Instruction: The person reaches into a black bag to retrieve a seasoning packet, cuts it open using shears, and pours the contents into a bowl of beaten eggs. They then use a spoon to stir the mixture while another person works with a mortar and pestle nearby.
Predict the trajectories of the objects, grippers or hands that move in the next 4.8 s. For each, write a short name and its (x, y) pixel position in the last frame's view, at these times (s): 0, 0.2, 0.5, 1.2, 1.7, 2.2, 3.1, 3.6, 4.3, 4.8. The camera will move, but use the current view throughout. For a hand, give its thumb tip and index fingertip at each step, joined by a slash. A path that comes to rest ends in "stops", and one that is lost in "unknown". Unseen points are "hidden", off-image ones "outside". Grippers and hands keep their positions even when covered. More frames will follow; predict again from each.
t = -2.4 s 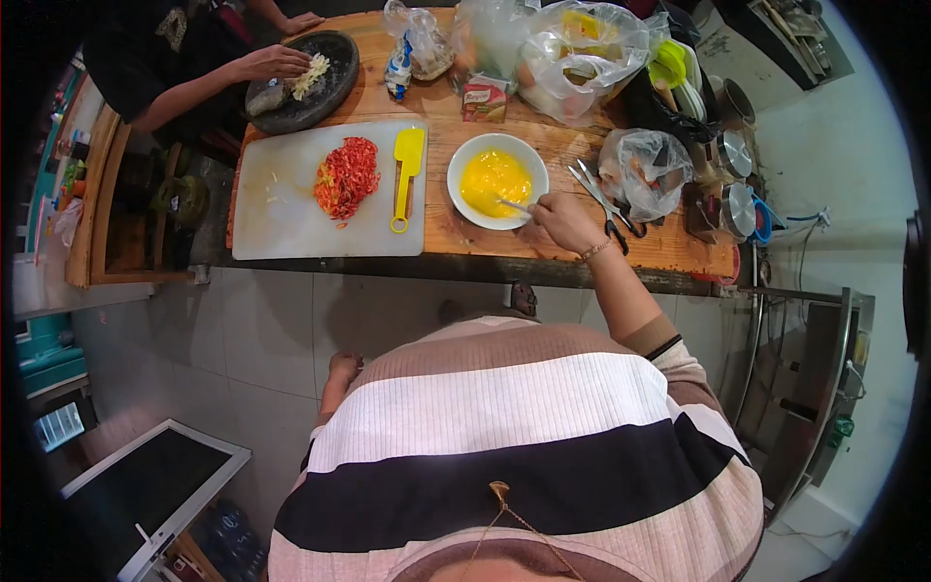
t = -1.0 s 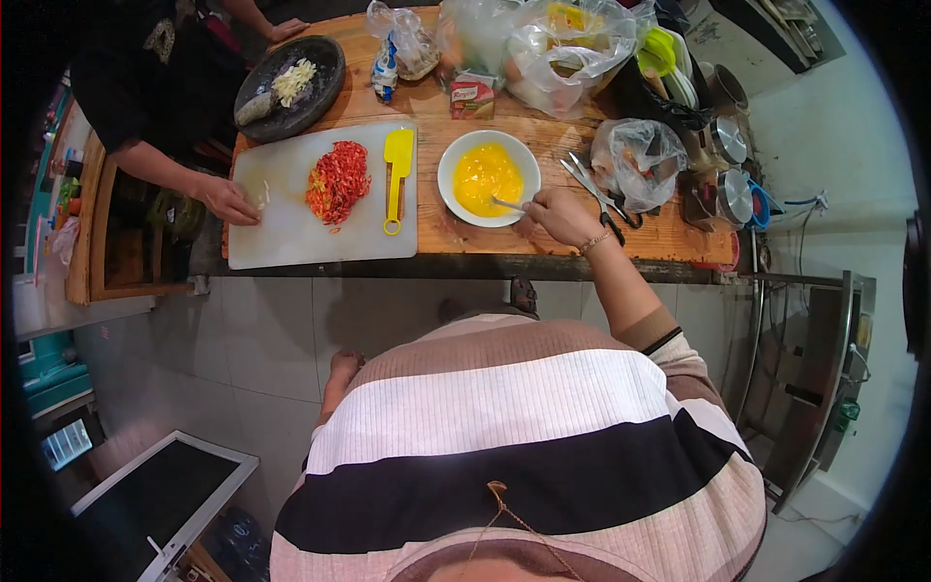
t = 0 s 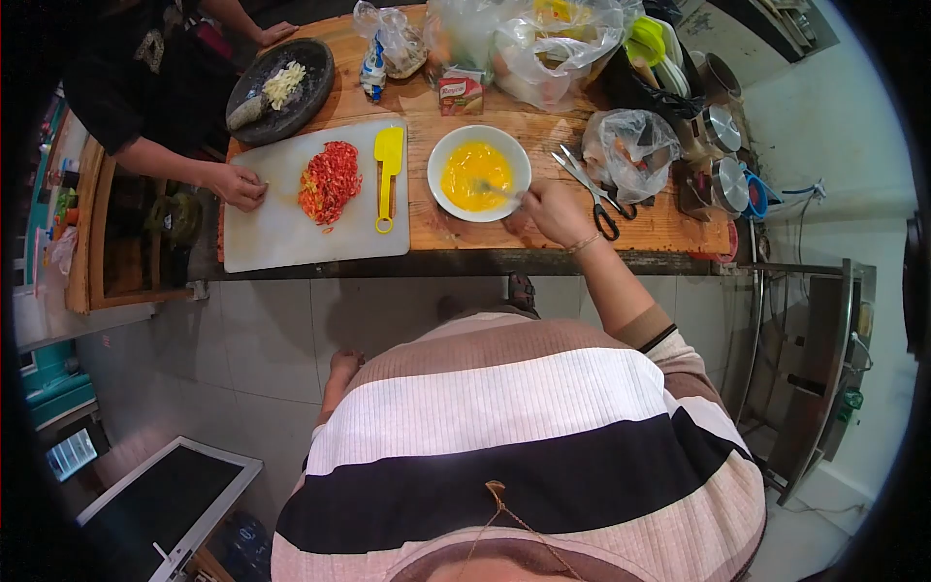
metal fork: (502, 192) (502, 202) (506, 185) (502, 190) (502, 192) (507, 185) (509, 204) (515, 199) (526, 193) (526, 188)
left hand: (361, 353)/(361, 355) (360, 353)/(361, 355) (361, 354)/(362, 356) (362, 356)/(362, 357) (366, 348)/(365, 351) (391, 318)/(387, 323) (477, 218)/(462, 193) (442, 204)/(418, 174) (473, 218)/(446, 173) (467, 211)/(441, 183)
right hand: (521, 192)/(528, 202) (516, 202)/(524, 211) (526, 186)/(534, 199) (521, 190)/(531, 199) (522, 192)/(531, 198) (528, 187)/(534, 196) (522, 204)/(531, 208) (532, 196)/(538, 199) (540, 186)/(547, 191) (540, 179)/(549, 185)

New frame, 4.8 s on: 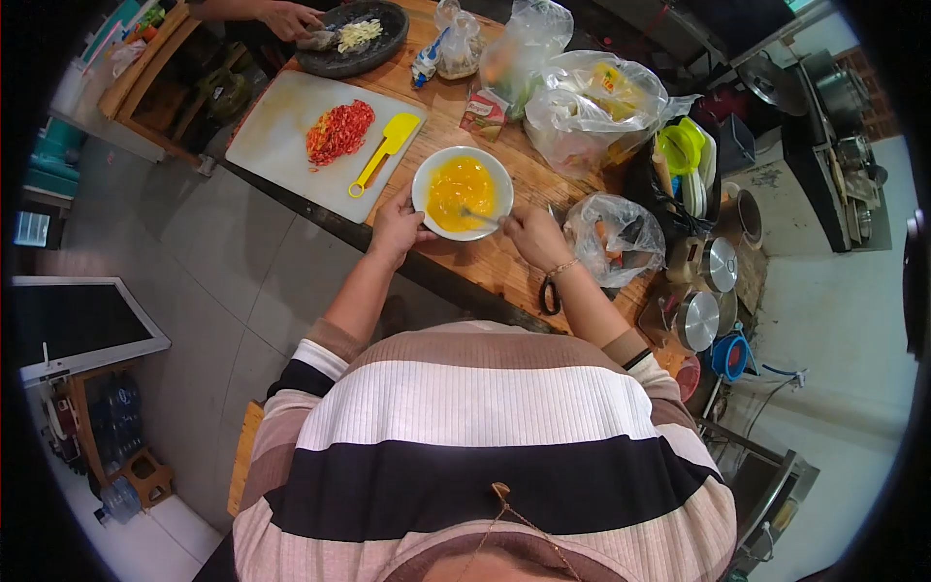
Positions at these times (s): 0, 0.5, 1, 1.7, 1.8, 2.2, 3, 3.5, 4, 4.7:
metal fork: (486, 220) (490, 207) (490, 201) (488, 219) (497, 207) stops

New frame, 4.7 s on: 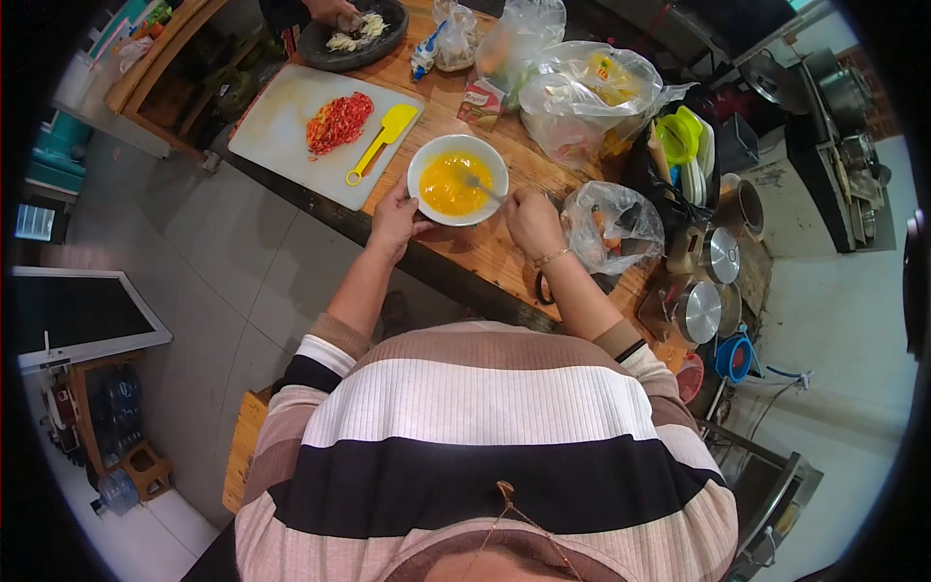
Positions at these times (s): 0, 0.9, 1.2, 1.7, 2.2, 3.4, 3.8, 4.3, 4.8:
metal fork: (492, 194) (484, 216) (490, 208) (482, 220) (477, 213) stops
red seasoning packet: (480, 105) (480, 105) (480, 105) (483, 103) (458, 81) (445, 123) stops
left hand: (417, 199)/(414, 171) (460, 113)/(443, 99) (472, 119)/(459, 98) (474, 114)/(467, 109) (448, 87)/(447, 88) (436, 144)/(446, 128) (433, 150)/(438, 142) (430, 153)/(442, 141) (434, 149)/(441, 133)
right hand: (505, 199)/(509, 207) (490, 209)/(498, 219) (500, 202)/(508, 218) (493, 212)/(501, 224) (486, 202)/(499, 219) (497, 219)/(504, 222) stops

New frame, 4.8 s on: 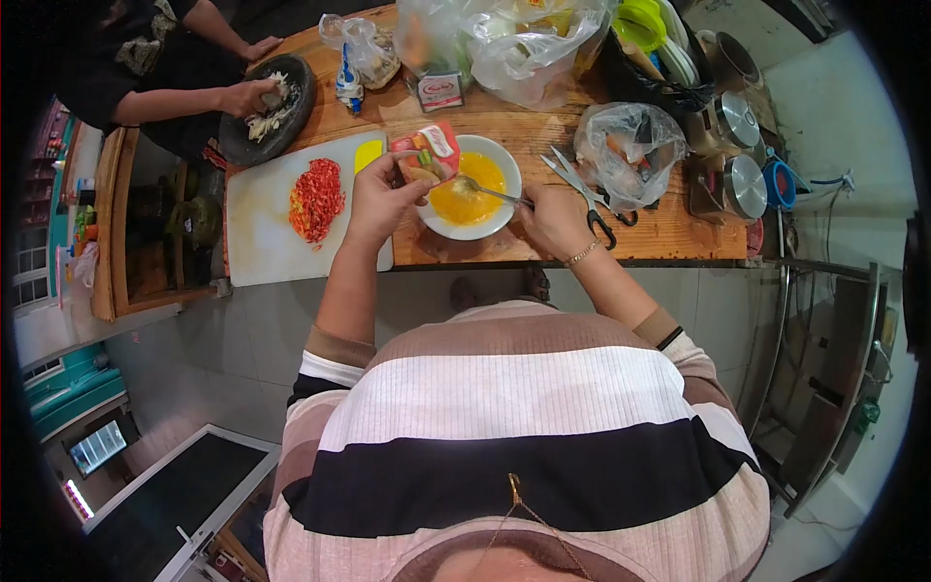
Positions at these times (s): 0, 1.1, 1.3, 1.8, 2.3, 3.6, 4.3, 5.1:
red seasoning packet: (428, 156) (431, 109) (430, 109) (425, 100) (414, 90) (412, 98) stops
left hand: (428, 180)/(423, 159) (409, 124)/(420, 116) (412, 121)/(393, 104) (425, 114)/(420, 102) (409, 106)/(394, 97) (394, 193)/(383, 186) (429, 226)/(433, 209) (418, 228)/(436, 207)
right hand: (522, 206)/(527, 201) (456, 107)/(463, 98) (455, 112)/(455, 101) (451, 105)/(452, 97) (431, 107)/(445, 104) (499, 234)/(524, 207) (524, 212)/(526, 200) (534, 192)/(543, 190)

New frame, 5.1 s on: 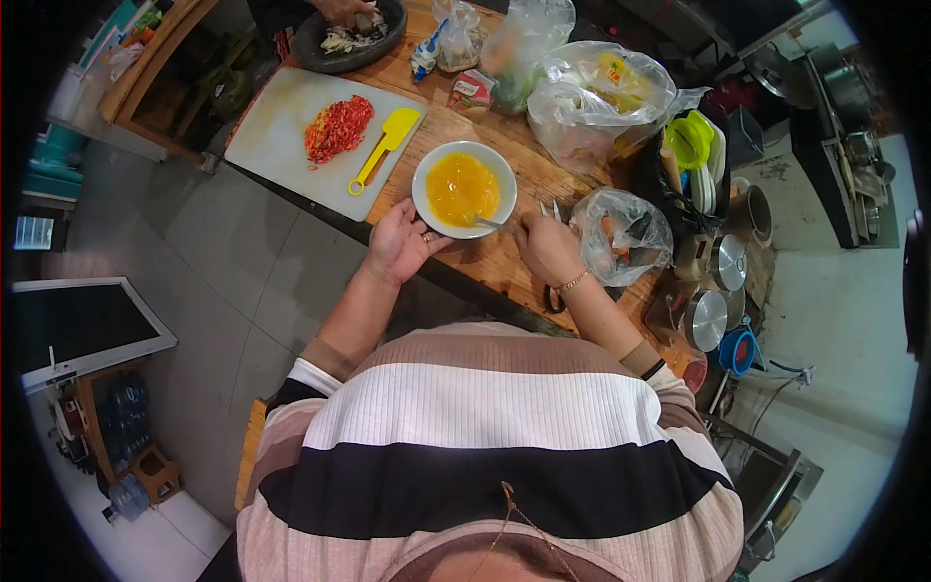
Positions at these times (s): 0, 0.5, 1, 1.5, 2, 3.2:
metal fork: (496, 226) (490, 217) (492, 207) (498, 207) (503, 202) (498, 215)
left hand: (407, 197)/(432, 190) (402, 202)/(435, 198) (446, 230)/(435, 199) (433, 218)/(433, 193) (437, 225)/(431, 197) (415, 219)/(427, 191)
right hand: (519, 223)/(528, 228) (515, 216)/(524, 221) (516, 213)/(524, 219) (522, 219)/(532, 226) (520, 225)/(527, 231) (504, 236)/(514, 243)

